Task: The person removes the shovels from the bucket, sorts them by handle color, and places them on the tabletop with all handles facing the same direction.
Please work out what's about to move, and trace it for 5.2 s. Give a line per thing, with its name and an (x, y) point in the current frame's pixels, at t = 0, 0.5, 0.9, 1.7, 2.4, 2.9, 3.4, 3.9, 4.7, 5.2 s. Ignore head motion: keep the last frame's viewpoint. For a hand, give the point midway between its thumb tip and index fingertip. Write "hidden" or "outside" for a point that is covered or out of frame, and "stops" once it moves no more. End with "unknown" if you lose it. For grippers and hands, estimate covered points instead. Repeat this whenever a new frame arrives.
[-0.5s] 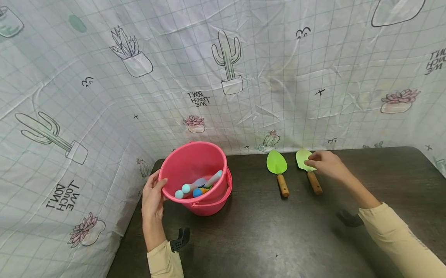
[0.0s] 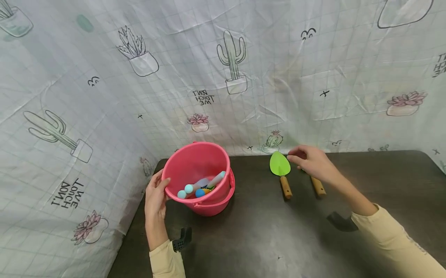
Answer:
green shovel with yellow handle: (207, 191) (207, 191) (207, 191) (207, 191) (207, 191) (207, 191) (199, 191) (196, 192) (201, 190) (203, 190)
right hand: (293, 156) (256, 153) (239, 154) (208, 164) (206, 178) (218, 183) (213, 192) (209, 196) (208, 182) (217, 186)

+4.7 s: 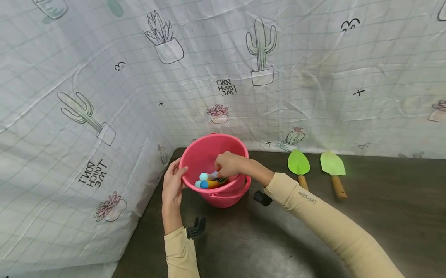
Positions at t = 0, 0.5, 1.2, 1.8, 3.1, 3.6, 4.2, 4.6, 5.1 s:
green shovel with yellow handle: (217, 183) (218, 183) (217, 183) (217, 182) (232, 159) (239, 148) (245, 147) (258, 144) (279, 142)
right hand: (225, 177) (233, 181) (218, 179) (223, 176) (245, 153) (253, 149) (259, 150) (271, 148) (289, 147)

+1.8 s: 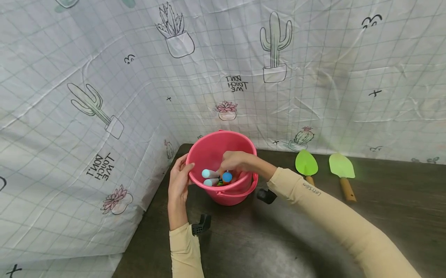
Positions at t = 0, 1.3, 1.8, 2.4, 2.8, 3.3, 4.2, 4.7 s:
green shovel with yellow handle: (224, 180) (242, 157) (249, 147) (255, 145) (269, 143) (291, 142) (305, 145) (333, 144)
right hand: (230, 175) (255, 152) (263, 148) (269, 150) (282, 148) (302, 147) (319, 151) (347, 151)

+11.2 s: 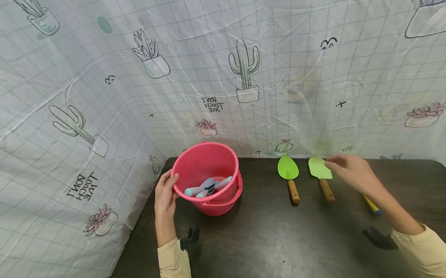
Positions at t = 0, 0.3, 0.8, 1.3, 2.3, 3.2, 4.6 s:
right hand: (331, 161) (322, 159) (303, 158) (285, 159) (222, 165) (210, 173) (207, 185)

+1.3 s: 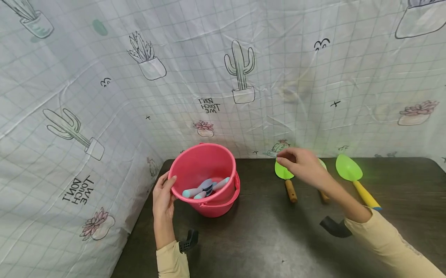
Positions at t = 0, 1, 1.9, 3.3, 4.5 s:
right hand: (282, 159) (219, 165) (207, 174) (205, 186) (200, 186)

